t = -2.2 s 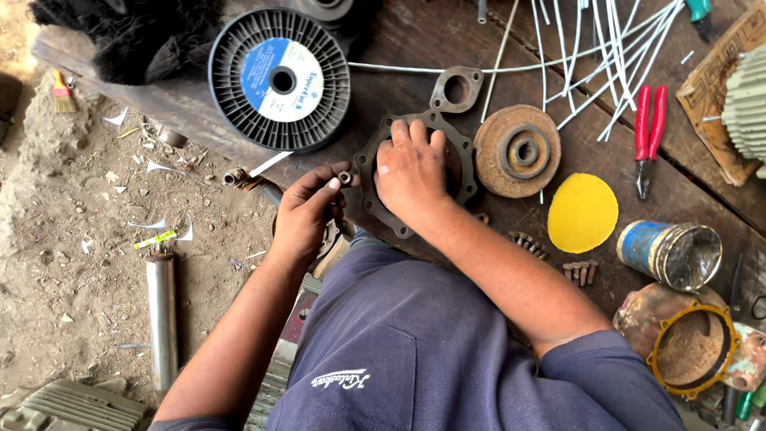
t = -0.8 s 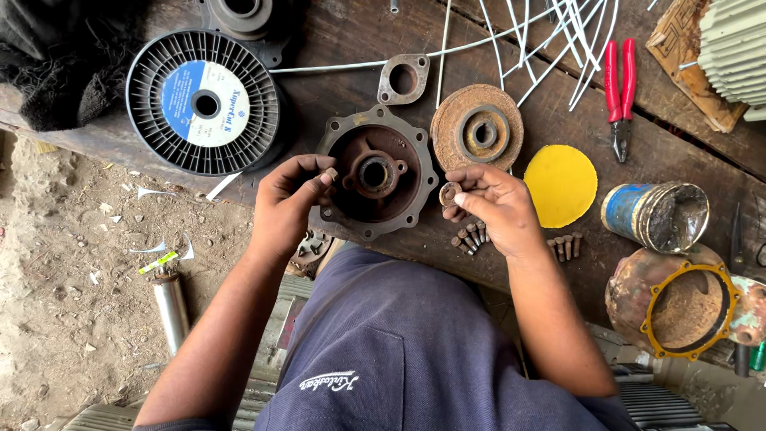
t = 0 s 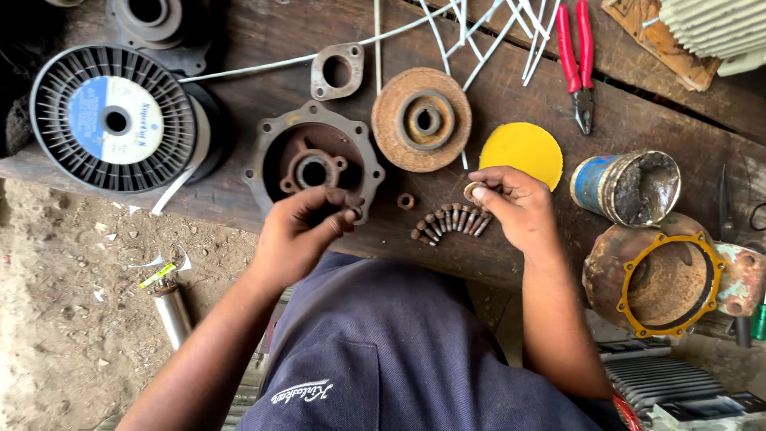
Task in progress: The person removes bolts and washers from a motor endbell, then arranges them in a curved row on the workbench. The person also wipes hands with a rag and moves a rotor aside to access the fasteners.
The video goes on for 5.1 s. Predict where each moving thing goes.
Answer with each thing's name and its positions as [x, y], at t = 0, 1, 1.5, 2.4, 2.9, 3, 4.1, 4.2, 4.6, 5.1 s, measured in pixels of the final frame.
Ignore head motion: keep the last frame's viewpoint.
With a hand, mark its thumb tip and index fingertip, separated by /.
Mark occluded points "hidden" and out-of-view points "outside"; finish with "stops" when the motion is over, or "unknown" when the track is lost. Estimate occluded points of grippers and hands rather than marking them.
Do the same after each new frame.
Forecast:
small metal nut: [356, 212] hidden hidden [416, 220] [426, 221] [422, 221] [419, 220] [421, 221] [426, 219] [433, 221]
thick rusty washer: [475, 192] [481, 245] [479, 246] [487, 250] hidden hidden hidden hidden hidden hidden
rusty hex bolt: hidden hidden hidden [494, 219] [452, 227] [448, 227] [450, 227] [450, 226] [455, 226] [462, 230]
left hand: [350, 217]/[353, 204] [385, 238]/[379, 229] [382, 231]/[373, 225] [412, 227]/[413, 211] [421, 227]/[426, 215] [418, 226]/[423, 215] [416, 231]/[417, 215] [416, 231]/[418, 214] [421, 229]/[424, 212] [430, 231]/[433, 213]
right hand: [480, 192]/[475, 178] [487, 244]/[488, 235] [472, 239]/[484, 218] [491, 229]/[494, 211] [458, 231]/[455, 218] [455, 232]/[452, 221] [436, 237]/[456, 212] [438, 228]/[454, 214] [437, 229]/[452, 216] [450, 231]/[463, 222]

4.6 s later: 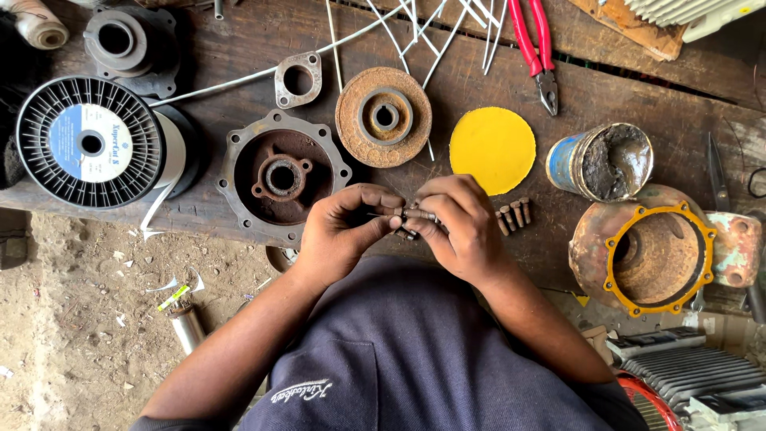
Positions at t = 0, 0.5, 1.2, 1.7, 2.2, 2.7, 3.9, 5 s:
small metal nut: [399, 213] [407, 215] [410, 220] [405, 219] [408, 227] [404, 220] hidden hidden
rusty hex bolt: [418, 214] [427, 217] [433, 222] [426, 223] [421, 227] [425, 225] hidden hidden
left hand: [395, 223]/[396, 206] [404, 225]/[406, 207] [407, 234]/[401, 193] [403, 231]/[405, 208] [409, 241]/[409, 223] [406, 228]/[407, 222] [383, 244]/[370, 225] [392, 241]/[396, 217]
right hand: [408, 221]/[422, 207] [422, 223]/[435, 213] [428, 227]/[435, 221] [422, 235]/[434, 218] [429, 228]/[433, 217] [421, 236]/[436, 218] [449, 232]/[459, 220] [445, 222]/[450, 183]

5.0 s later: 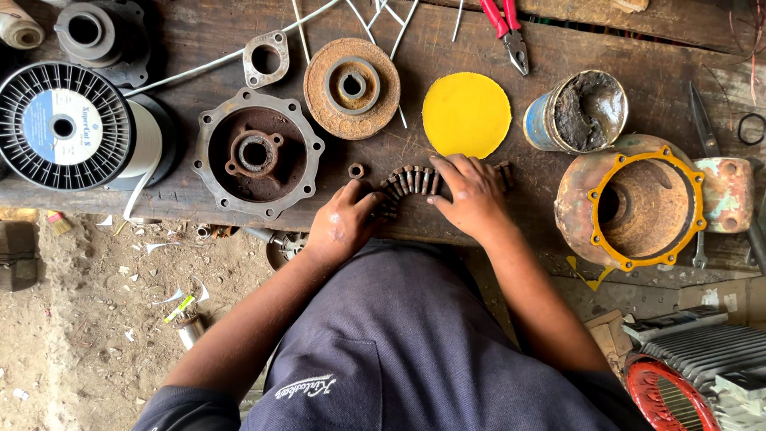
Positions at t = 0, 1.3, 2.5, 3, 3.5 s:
left hand: [380, 222]/[381, 196] [330, 236]/[317, 224] [322, 239]/[302, 232] stops
right hand: [433, 200]/[434, 159] [457, 225]/[467, 208] [445, 219]/[458, 204] stops

